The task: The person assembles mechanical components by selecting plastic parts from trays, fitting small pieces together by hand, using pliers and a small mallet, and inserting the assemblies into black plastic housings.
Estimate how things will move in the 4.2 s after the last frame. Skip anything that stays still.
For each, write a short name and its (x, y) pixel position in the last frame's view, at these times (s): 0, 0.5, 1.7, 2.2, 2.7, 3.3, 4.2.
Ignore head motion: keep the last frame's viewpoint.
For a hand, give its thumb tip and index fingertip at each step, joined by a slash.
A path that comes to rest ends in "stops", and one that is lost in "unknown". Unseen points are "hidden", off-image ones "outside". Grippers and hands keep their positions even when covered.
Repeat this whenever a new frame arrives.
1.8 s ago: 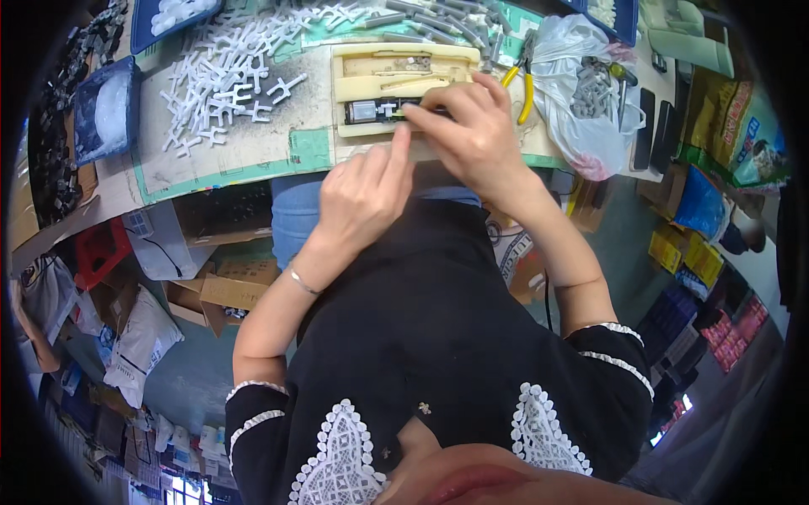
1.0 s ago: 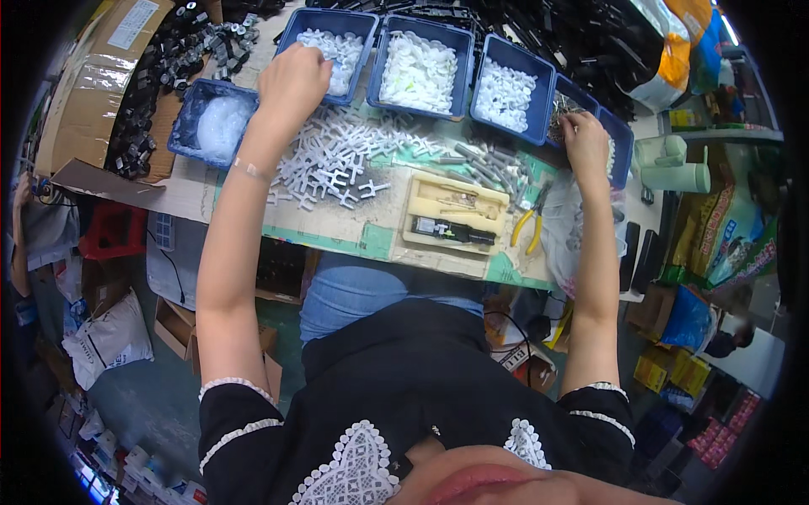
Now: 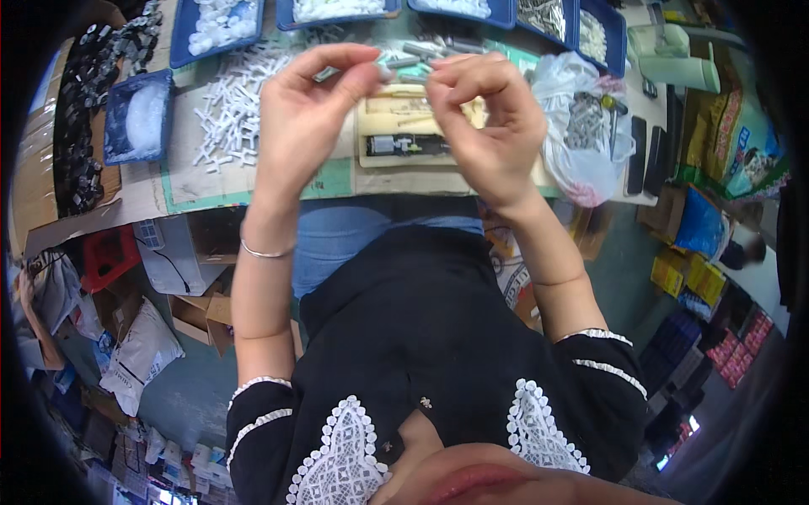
white plastic gear: (384, 72) (412, 112) (417, 151) (421, 163) (418, 146) (421, 145) hidden
thin metal pin: (427, 71) (426, 111) (422, 148) (426, 161) hidden hidden hidden
left hand: (372, 71)/(373, 52) (402, 122)/(409, 94) (409, 167)/(390, 97) (422, 173)/(404, 107) (402, 174)/(406, 152) (418, 186)/(423, 161) (304, 120)/(312, 103)
right hand: (432, 93)/(448, 92) (429, 128)/(452, 141) (432, 159)/(429, 145) (433, 171)/(440, 162) (434, 154)/(441, 149) (437, 160)/(434, 142) (505, 81)/(514, 65)

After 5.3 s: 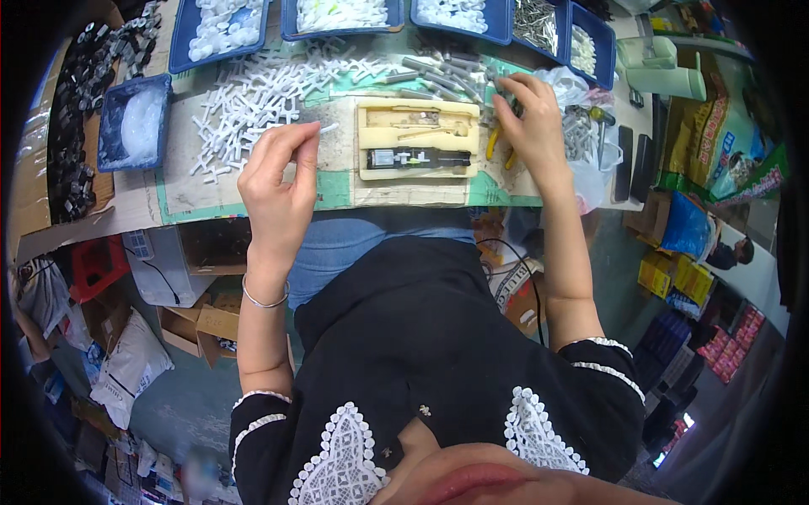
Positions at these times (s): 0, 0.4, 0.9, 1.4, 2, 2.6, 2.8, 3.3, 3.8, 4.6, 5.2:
white forked plastic lever: (324, 130) (310, 133) (137, 131) (160, 108) (331, 105) (389, 132) (406, 163) (417, 154) (417, 151) (404, 154) (404, 154)
gray plastic tube: hidden hidden hidden hidden (415, 106) (422, 133) (436, 169) (447, 159) stops
black plastic housing: hidden hidden hidden hidden hidden hidden hidden hidden hidden outside (416, 15)
left hand: (313, 139)/(315, 126) (296, 143)/(296, 131) (130, 132)/(129, 127) (150, 118)/(150, 113) (302, 110)/(308, 90) (374, 145)/(370, 120) (398, 172)/(395, 159) (403, 181)/(413, 161) (406, 176)/(415, 152) outside outside/(388, 1)
right hand: (500, 97)/(505, 82) (476, 82)/(474, 77) (486, 83)/(488, 78) (495, 98)/(489, 82) (430, 137)/(436, 96) (431, 163)/(433, 126) (451, 195)/(450, 169) (454, 180)/(456, 159) (459, 169)/(464, 149) (485, 139)/(486, 127) (427, 59)/(428, 24)

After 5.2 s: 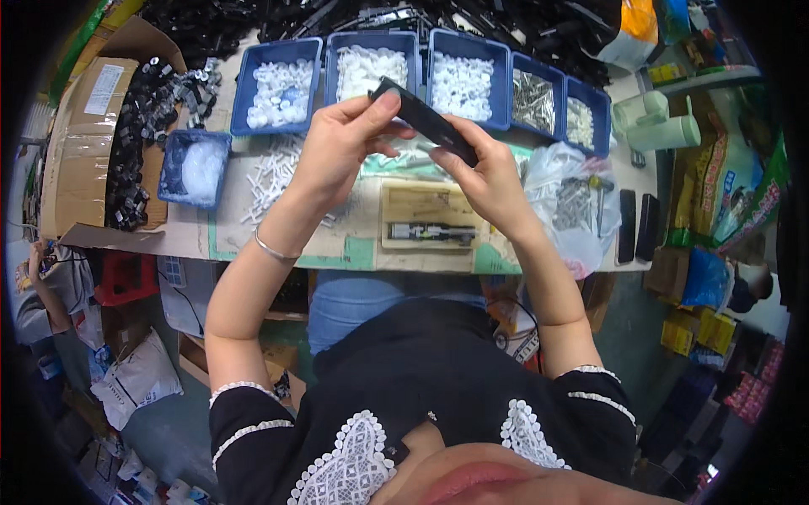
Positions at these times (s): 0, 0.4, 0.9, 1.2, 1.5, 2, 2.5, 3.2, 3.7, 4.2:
black plastic housing: (426, 121) (454, 163) (455, 164) (452, 165) (460, 168) stops
black plastic housing cover: hidden hidden hidden hidden (482, 61) (455, 242) (435, 223) (445, 238) stops
small yellow and black mallet: (600, 189) (600, 189) (600, 189) (600, 189) (600, 189) (600, 189) (600, 188) (611, 185) (527, 225) (490, 240)
left hand: (389, 100)/(405, 110) (349, 35)/(346, 24) (371, 22)/(367, 19) (383, 2)/outside (470, 69)/(466, 66) (436, 260)/(448, 243) (405, 234)/(411, 217) (426, 246)/(436, 229) (423, 243)/(426, 232) (425, 245)/(427, 231)
right hand: (435, 156)/(437, 125) (495, 184)/(474, 158) (496, 190)/(488, 167) (483, 181)/(478, 166) (476, 131)/(507, 88) (470, 257)/(455, 230) (594, 192)/(599, 184) (606, 188)/(617, 181) (519, 236)/(523, 206) (486, 255)/(487, 224)

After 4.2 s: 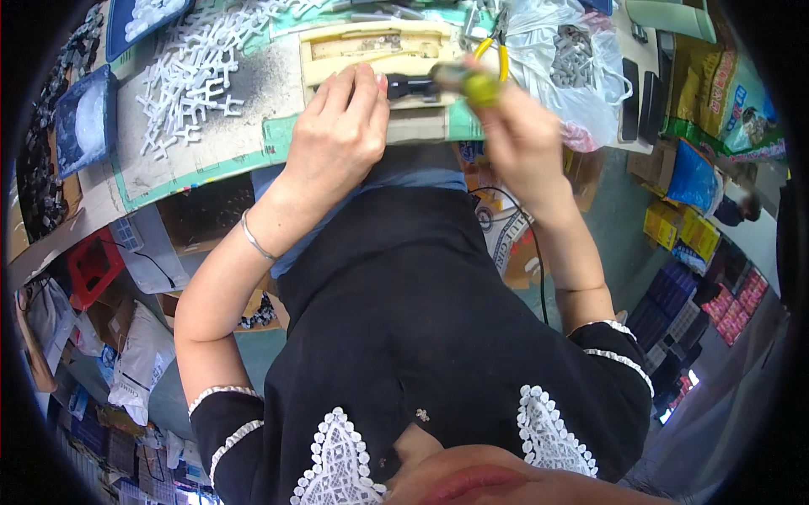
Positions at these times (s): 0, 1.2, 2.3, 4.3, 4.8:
black plastic housing: outside outside outside outside (389, 61)
black plastic housing cover: (397, 86) (335, 101) (399, 61) hidden hidden
small yellow and black mallet: (469, 86) (353, 96) (602, 46) stops
left hand: (373, 106)/(373, 86) (388, 160)/(392, 155) (385, 89)/(373, 55) (231, 200)/(230, 189) (254, 215)/(253, 205)
right hand: (465, 109)/(462, 63) (364, 113)/(355, 82) (501, 71)/(520, 65) (440, 3)/outside (426, 72)/(420, 61)

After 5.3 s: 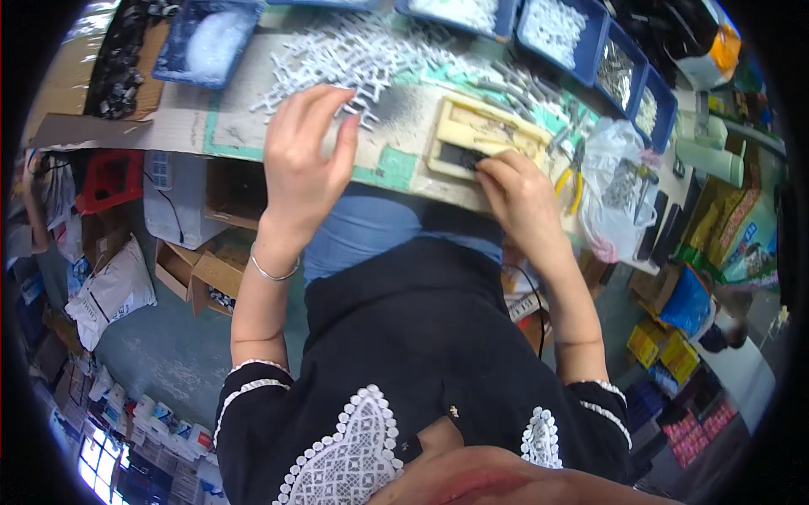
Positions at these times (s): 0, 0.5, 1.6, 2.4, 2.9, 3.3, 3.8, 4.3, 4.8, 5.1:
black plastic housing: (470, 160) (480, 164) (491, 168) stops
bunch of small motors: hidden outside (166, 54) (406, 95) (412, 99) stops
small silver motor: hidden hidden hidden (422, 111) (457, 148) (453, 155) stops
left hand: (351, 118)/(352, 94) (202, 2)/outside (156, 28)/(173, 7) (390, 57)/(406, 52) (445, 83)/(440, 63) (427, 117)/(439, 90) (448, 173)/(440, 162) (559, 46)/(560, 39) (571, 31)/(567, 30) (538, 61)/(548, 74)
right hand: (482, 179)/(484, 172) (483, 177)/(486, 172) (489, 189)/(503, 161) (431, 132)/(444, 99) (461, 165)/(464, 148) (459, 172)/(463, 164) (625, 83)/(632, 82) (603, 75)/(605, 73) (610, 71)/(608, 70) (600, 99)/(599, 93)

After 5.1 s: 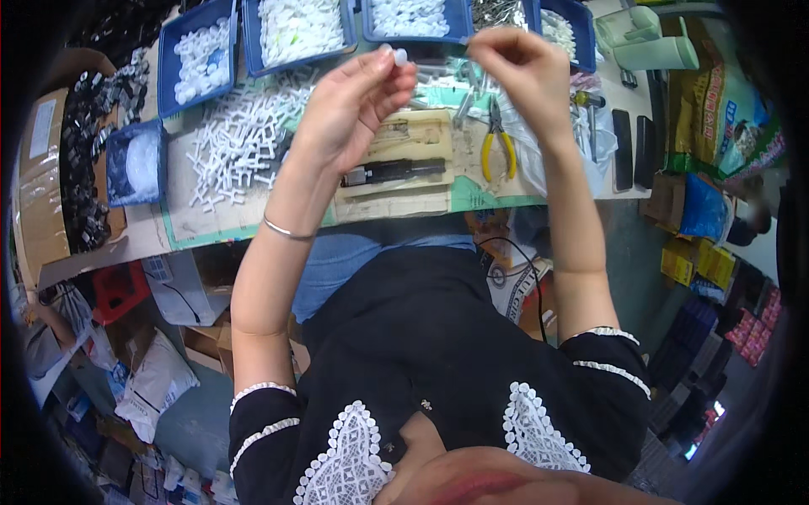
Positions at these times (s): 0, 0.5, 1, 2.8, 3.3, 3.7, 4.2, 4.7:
small white plastic gear: (398, 57) (390, 124) (398, 191) (371, 174) stops
thin metal pin: (465, 48) (400, 128) (401, 192) hidden hidden hidden hidden hidden
white plastic gear: hidden hidden hidden hidden (321, 22) (351, 75) (389, 138) (384, 160)
thin metal pin: hidden hidden hidden hidden hidden hidden (403, 136) (389, 161)
left hand: (379, 55)/(399, 59) (368, 124)/(391, 120) (389, 200)/(388, 191) (316, 26)/(316, 21) (315, 25)/(309, 25) (338, 78)/(341, 81) (372, 141)/(379, 139) (375, 172)/(365, 154)
right hand: (475, 51)/(472, 46) (408, 134)/(436, 115) (404, 191)/(403, 179) (695, 387)/(646, 391) (503, 25)/(505, 19) (509, 13)/(507, 8) (424, 131)/(426, 118) (398, 173)/(394, 164)

